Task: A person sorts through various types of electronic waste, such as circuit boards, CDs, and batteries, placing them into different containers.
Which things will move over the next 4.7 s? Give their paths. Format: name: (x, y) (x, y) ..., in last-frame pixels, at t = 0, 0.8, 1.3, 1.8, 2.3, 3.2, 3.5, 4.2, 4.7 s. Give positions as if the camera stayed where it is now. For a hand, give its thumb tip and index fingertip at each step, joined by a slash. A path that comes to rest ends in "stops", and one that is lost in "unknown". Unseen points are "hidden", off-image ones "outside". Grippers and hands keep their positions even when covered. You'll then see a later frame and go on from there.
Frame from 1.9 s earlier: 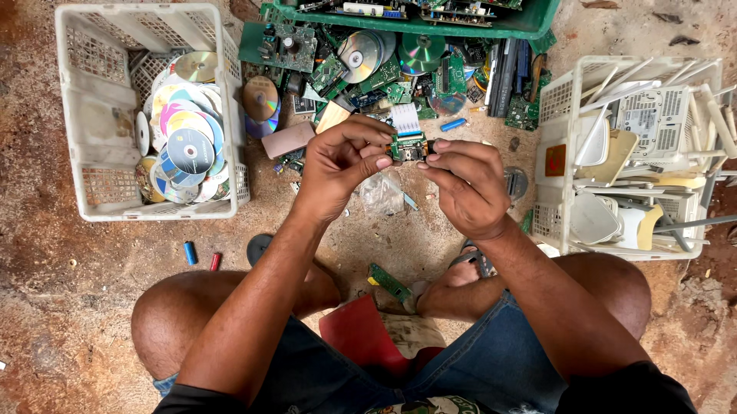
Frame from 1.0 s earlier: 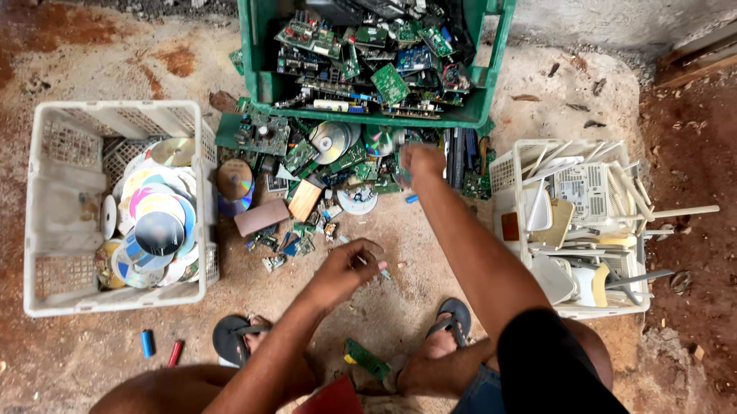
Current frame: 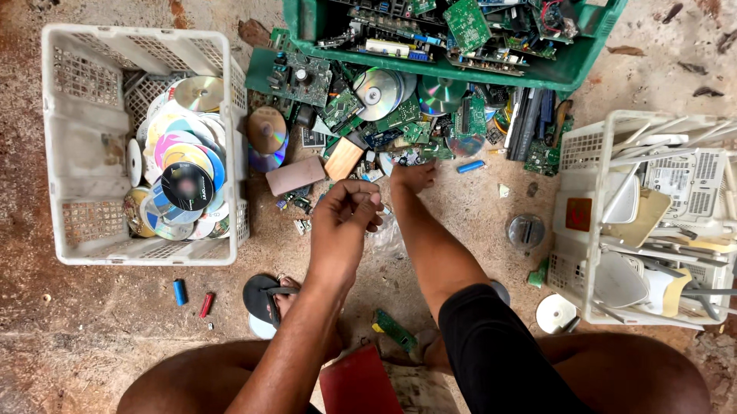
plain white CD: (389, 162) (403, 220) (472, 227) (465, 217) (467, 218) (186, 191) (167, 213) stops
white Epson CD with barcode: hidden hidden hidden hidden hidden (400, 164) (400, 164) (421, 208) (435, 205)
left hand: (376, 196)/(377, 192) (393, 200)/(394, 195) (426, 226)/(429, 220) (423, 224)/(428, 216) (421, 229)/(431, 234) (209, 204)/(201, 229) (264, 175)/(259, 178) (392, 225)/(384, 208) (391, 229)/(400, 225)
right hand: (396, 164)/(432, 161) (416, 201)/(431, 201) (499, 215)/(507, 197) (493, 211)/(504, 191) (510, 225)/(512, 218) (449, 227)/(443, 216) (439, 184)/(442, 178) (441, 205)/(449, 199) (472, 223)/(483, 206)

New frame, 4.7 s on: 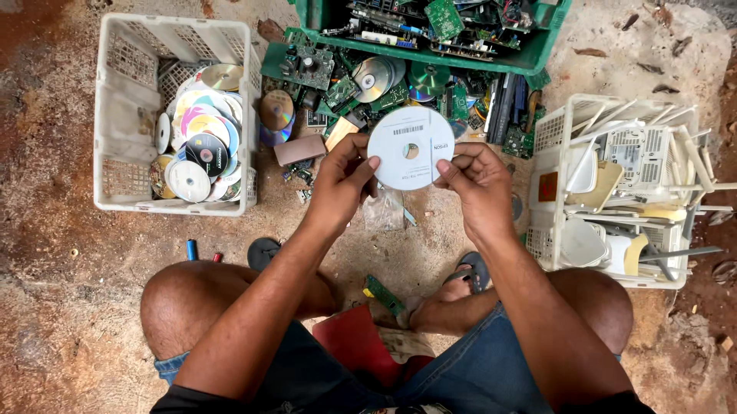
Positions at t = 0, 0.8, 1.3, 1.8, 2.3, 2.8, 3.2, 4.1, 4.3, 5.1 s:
white Epson CD with barcode: (411, 148) (404, 140) (173, 118) (202, 132) stops
CD with colorful collage label: (387, 146) (387, 146) (387, 146) (387, 146) (387, 146) (388, 146) (392, 154) (402, 153) (402, 169) (179, 52)
left hand: (373, 159)/(381, 155) (375, 156)/(374, 145) (161, 139)/(154, 139) (186, 149)/(184, 155) (314, 139)/(322, 132) (372, 221)/(374, 208) (370, 209)/(372, 195) (365, 162)/(363, 147) (364, 154)/(364, 162) (171, 105)/(146, 91)
right hand: (441, 161)/(450, 150) (447, 156)/(448, 138) (425, 171)/(420, 164) (410, 195)/(408, 188) (391, 172)/(406, 165) (391, 150)/(402, 156) (407, 164)/(420, 164) (436, 168)/(443, 153) (445, 165)/(434, 173) (421, 169)/(417, 157)

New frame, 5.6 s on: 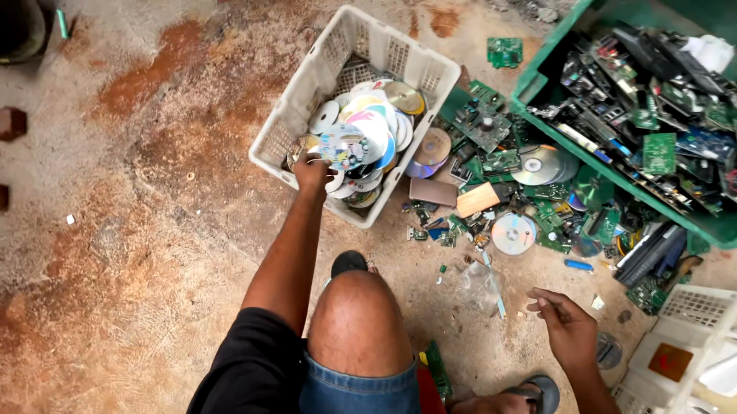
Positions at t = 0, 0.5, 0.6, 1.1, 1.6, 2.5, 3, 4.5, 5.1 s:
clear transparent disc: (514, 233) (514, 233) (514, 233) (523, 244) (626, 267) (439, 93) (347, 149) (423, 180) (423, 180)
silver Nanotec disc with purple underside: hidden hidden hidden (515, 235) (515, 235) (515, 235) (515, 235) (591, 263) (595, 281)
left hand: (327, 161)/(320, 156) (389, 171)/(383, 161) (454, 209)/(448, 188) (541, 250)/(530, 239) (594, 252)/(607, 242) (406, 124)/(401, 109) (325, 150)/(309, 149) (596, 260)/(600, 256) (604, 269)/(618, 265)
right hand: (539, 298)/(531, 291) (496, 261)/(509, 240) (493, 258)/(509, 236) (538, 258)/(540, 253) (641, 291)/(633, 274) (560, 267)/(556, 257) (501, 258)/(509, 231) (648, 301)/(628, 285) (659, 315)/(668, 301)

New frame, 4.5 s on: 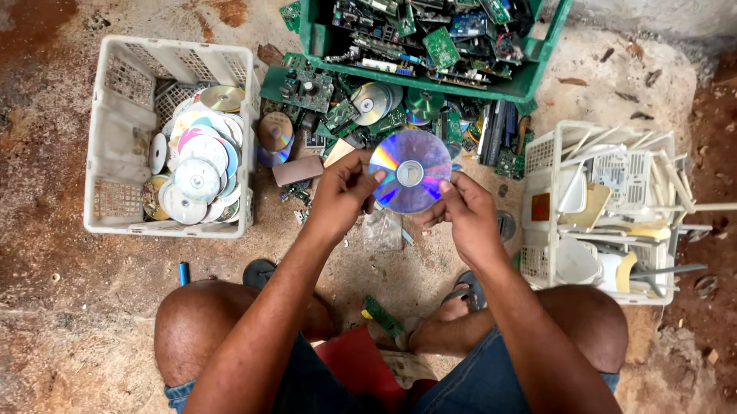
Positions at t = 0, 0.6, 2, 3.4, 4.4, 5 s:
silver Nanotec disc with purple underside: (410, 171) (401, 187) (405, 170) (194, 166) stops
light blue CD with landscape picture: hidden hidden hidden (332, 147) (379, 150) (425, 183)
left hand: (383, 171)/(386, 166) (374, 178)/(381, 169) (373, 173)/(377, 134) (338, 206)/(343, 177) (362, 178)/(343, 158) (381, 191)/(387, 187)
right hand: (443, 182)/(429, 177) (439, 191)/(437, 176) (453, 181)/(446, 183) (391, 199)/(389, 180) (404, 155)/(405, 142) (442, 188)/(441, 182)

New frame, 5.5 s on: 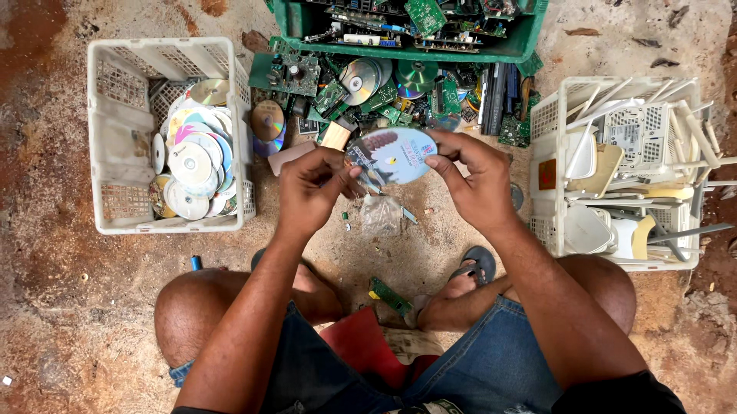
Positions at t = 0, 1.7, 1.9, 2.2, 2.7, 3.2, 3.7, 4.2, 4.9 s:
light blue CD with landscape picture: (391, 158) (180, 162) stops
pink, purple and yellow CD: hidden (362, 148) (362, 148) (362, 148) (384, 166) (396, 184) (368, 162) (372, 157) (381, 136)
left hand: (359, 166)/(356, 170) (127, 163)/(133, 140) (285, 158)/(291, 137) (327, 148)/(326, 142) (319, 138)/(315, 135) (320, 136)/(314, 133) (358, 166)/(363, 148) (358, 161)/(357, 153) (363, 161)/(353, 164)
right hand: (427, 155)/(422, 142) (394, 187)/(386, 164) (392, 186)/(385, 163) (390, 181)/(386, 156) (388, 190)/(390, 166) (406, 183)/(415, 169) (418, 159)/(416, 138) (418, 153)/(412, 143) (418, 144)/(422, 125)

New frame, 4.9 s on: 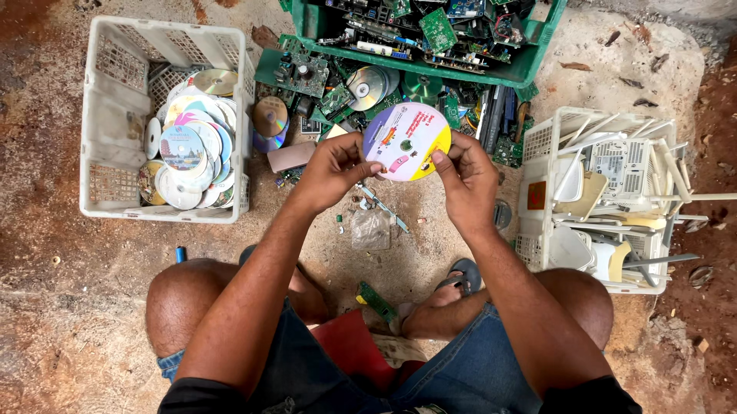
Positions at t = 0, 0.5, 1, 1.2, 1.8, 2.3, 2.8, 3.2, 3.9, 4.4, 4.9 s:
pink, purple and yellow CD: (407, 143) (404, 146) (157, 103) (186, 156) stops
small dark circuit board with connectors: hidden hidden hidden hidden hidden hidden (378, 180) (414, 168) (412, 159) stops
left hand: (381, 166)/(371, 168) (379, 162)/(372, 159) (147, 132)/(143, 126) (180, 182)/(180, 180) (152, 179)/(145, 165) (274, 256)/(281, 239) (348, 175)/(352, 158) (397, 169)/(398, 158) (392, 165)/(399, 175) (398, 178)/(401, 178) (396, 173)/(397, 167)
right hand: (435, 154)/(441, 137) (435, 154)/(439, 131) (405, 178)/(400, 167) (387, 201)/(393, 196) (349, 231)/(329, 221) (327, 213)/(317, 208) (378, 194)/(382, 165) (414, 185)/(427, 146) (422, 165)/(426, 150) (423, 166)/(439, 148) (424, 166)/(423, 144)

